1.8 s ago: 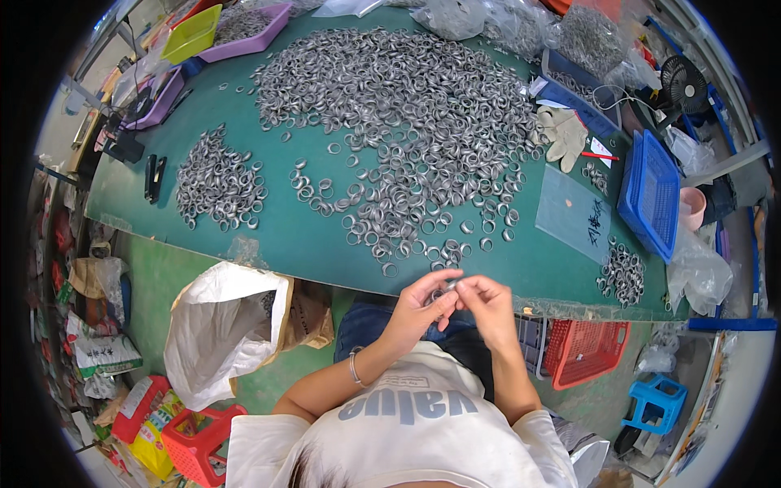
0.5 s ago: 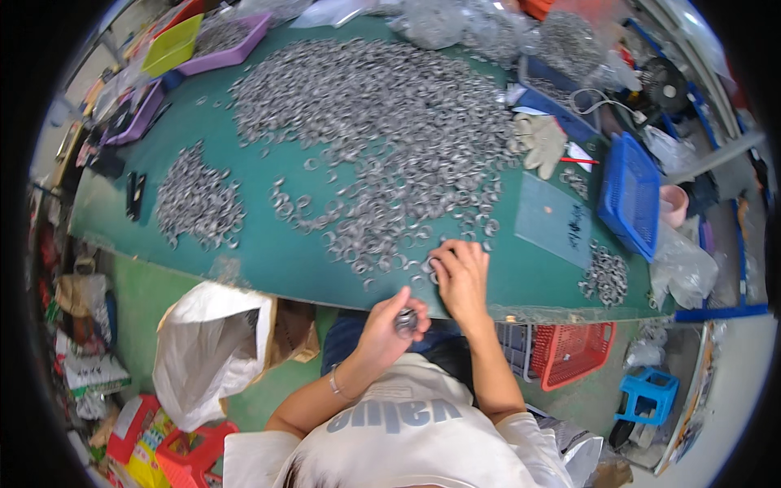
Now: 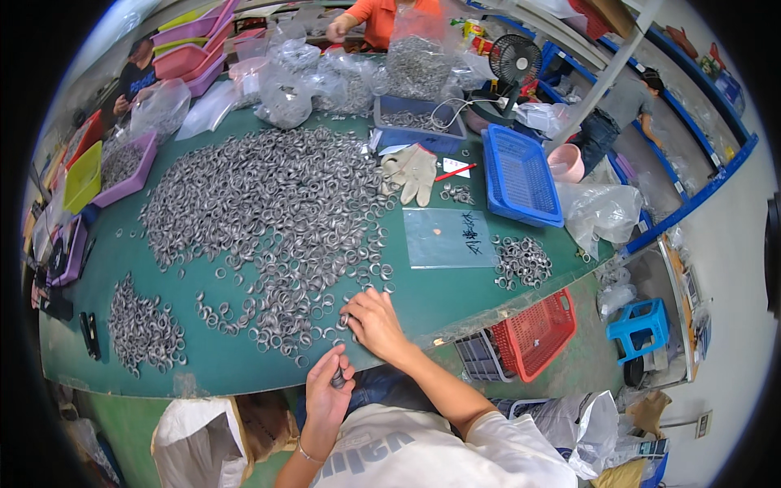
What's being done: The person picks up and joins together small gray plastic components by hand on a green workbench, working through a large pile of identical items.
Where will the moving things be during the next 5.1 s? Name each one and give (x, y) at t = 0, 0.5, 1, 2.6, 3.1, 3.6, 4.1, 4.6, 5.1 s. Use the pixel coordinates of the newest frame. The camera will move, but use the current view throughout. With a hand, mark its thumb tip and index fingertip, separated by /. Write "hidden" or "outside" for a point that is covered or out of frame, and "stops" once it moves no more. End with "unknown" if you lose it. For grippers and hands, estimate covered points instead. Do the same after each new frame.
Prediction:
bunch of gray rings: (338, 378) (332, 377) (325, 377) (329, 385) (329, 383) (324, 398) (321, 396) (319, 395) (310, 398)
left hand: (333, 358)/(341, 346) (324, 351)/(338, 350) (315, 354)/(329, 350) (324, 361)/(331, 352) (324, 363)/(332, 356) (317, 371)/(326, 368) (310, 372)/(319, 368) (306, 372)/(315, 367) (302, 375)/(311, 369)
right hand: (350, 322)/(345, 313) (341, 354)/(338, 344) (351, 335)/(353, 327) (344, 329)/(333, 330) (337, 337)/(321, 323) (263, 481)/(188, 398) outside/(193, 433) outside/(190, 432) outside/(183, 455)

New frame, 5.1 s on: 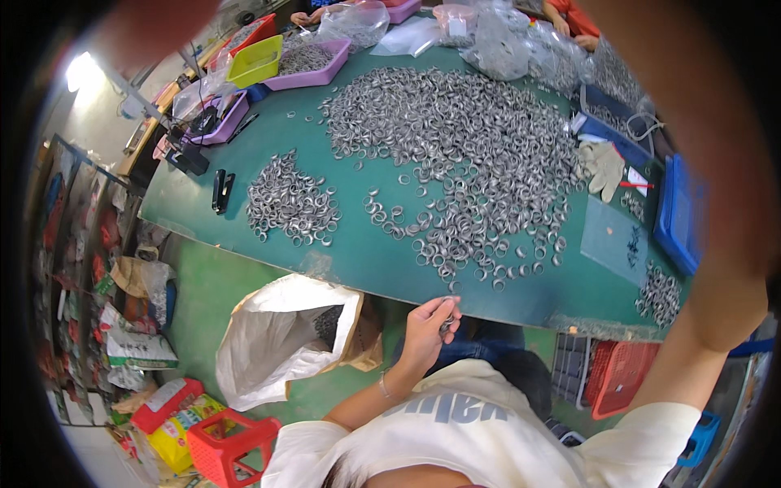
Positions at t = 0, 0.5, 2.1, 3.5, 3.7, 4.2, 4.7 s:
bunch of gray rings: (447, 325) (451, 324) (458, 325) (461, 308) (453, 308) (457, 300) (466, 306)
left hand: (454, 299)/(462, 298) (456, 299)/(464, 298) (463, 311)/(472, 300) (468, 290)/(470, 276) (455, 279)/(463, 276) (448, 270)/(467, 278) (469, 278)/(483, 283)
right hand: (533, 419)/(461, 299) (543, 461)/(470, 351) unknown

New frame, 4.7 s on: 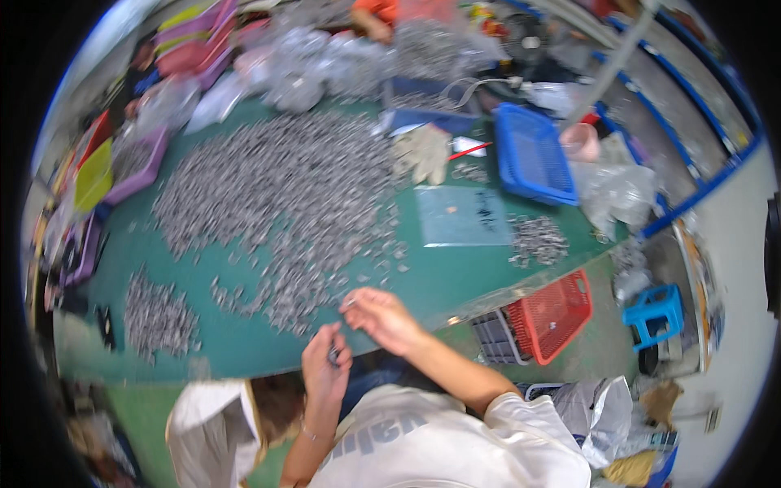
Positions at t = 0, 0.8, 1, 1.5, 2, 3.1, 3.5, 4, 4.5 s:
bunch of gray rings: (333, 355) (343, 356) (352, 355) (345, 353) (349, 353) (342, 352) (342, 348) (341, 351) (346, 354)
left hand: (322, 329)/(338, 327) (329, 332)/(343, 343) (338, 331)/(350, 345) (335, 328)/(344, 339) (346, 326)/(356, 333) (338, 328)/(350, 332) (328, 325)/(343, 332) (335, 332)/(338, 325) (339, 329)/(349, 332)
right hand: (359, 296)/(348, 301) (371, 317)/(367, 305) (364, 330)/(361, 315) (360, 316)/(355, 317) (355, 322)/(350, 319) (352, 331)/(348, 320) (349, 332)/(345, 323) (349, 335)/(344, 324) (352, 329)/(346, 321)

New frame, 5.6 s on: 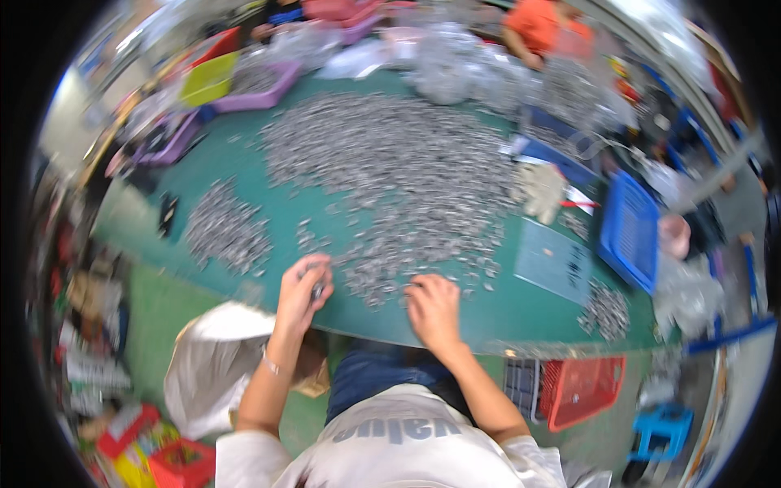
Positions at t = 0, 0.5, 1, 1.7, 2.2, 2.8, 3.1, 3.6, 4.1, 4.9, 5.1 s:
bunch of gray rings: hidden hidden hidden hidden hidden hidden (399, 312) (395, 320) (406, 330) (424, 345) (423, 341)
left hand: (323, 268)/(327, 261) (243, 230)/(237, 222) (248, 233)/(233, 224) (390, 294)/(371, 253) (425, 284)/(414, 249) (421, 305)/(426, 299) (396, 301)/(407, 303) (398, 309)/(406, 302) (409, 318)/(418, 311) (427, 328)/(441, 326) (423, 321)/(440, 324)
right hand: (412, 303)/(410, 292) (412, 302)/(409, 292) (409, 301)/(410, 295) (411, 300)/(413, 295) (440, 294)/(445, 288) (427, 308)/(420, 310) (419, 303)/(427, 282) (423, 304)/(430, 293) (444, 300)/(448, 293) (456, 298)/(464, 294) (437, 328)/(444, 321)

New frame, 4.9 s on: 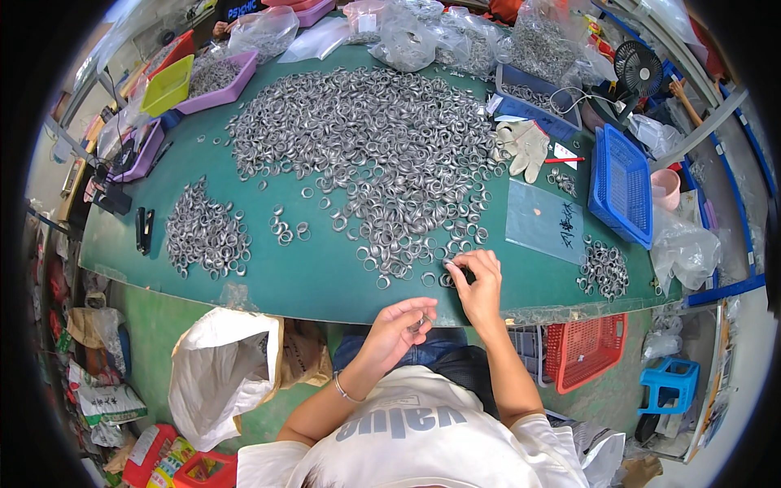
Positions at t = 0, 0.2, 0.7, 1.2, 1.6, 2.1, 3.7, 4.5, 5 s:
bunch of gray rings: (419, 323) (417, 319) (420, 317) (427, 314) (413, 314) (415, 319) (417, 315) (410, 308) (406, 319)
left hand: (420, 305)/(434, 301) (415, 298)/(433, 299) (422, 317)/(437, 301) (423, 294)/(440, 296) (409, 298)/(426, 300) (418, 300)/(431, 299) (413, 295)/(429, 291) (414, 303)/(423, 291) (408, 295)/(420, 287)
right hand: (448, 270)/(456, 265) (431, 304)/(437, 296) (441, 286)/(444, 273) (433, 293)/(429, 288) (437, 295)/(444, 280) (455, 280)/(459, 275) (429, 283)/(433, 272) (411, 280)/(409, 257) (429, 265)/(433, 262)

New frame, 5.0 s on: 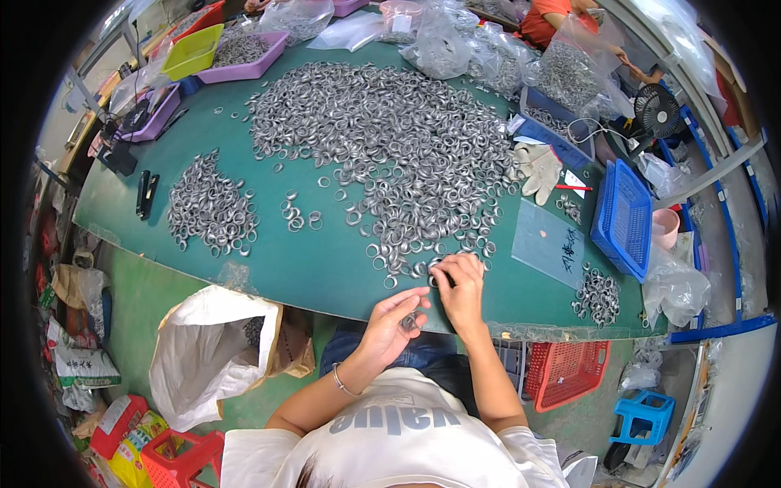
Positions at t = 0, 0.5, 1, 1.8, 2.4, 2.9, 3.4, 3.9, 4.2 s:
bunch of gray rings: (409, 321) (412, 321) (409, 321) (405, 315) (407, 307) (398, 308) (402, 321) (404, 314) (405, 322)
left hand: (414, 297)/(426, 291) (419, 296)/(426, 288) (418, 298)/(426, 289) (411, 303)/(417, 289) (408, 290)/(414, 279) (399, 292)/(410, 279) (412, 294)/(418, 284) (409, 300)/(418, 291) (407, 294)/(416, 290)
right hand: (437, 271)/(441, 268) (437, 288)/(436, 282) (440, 280)/(440, 279) (429, 281)/(438, 269) (422, 288)/(420, 282) (425, 273)/(432, 263) (437, 281)/(431, 283) (417, 274)/(422, 261) (430, 273)/(430, 271)

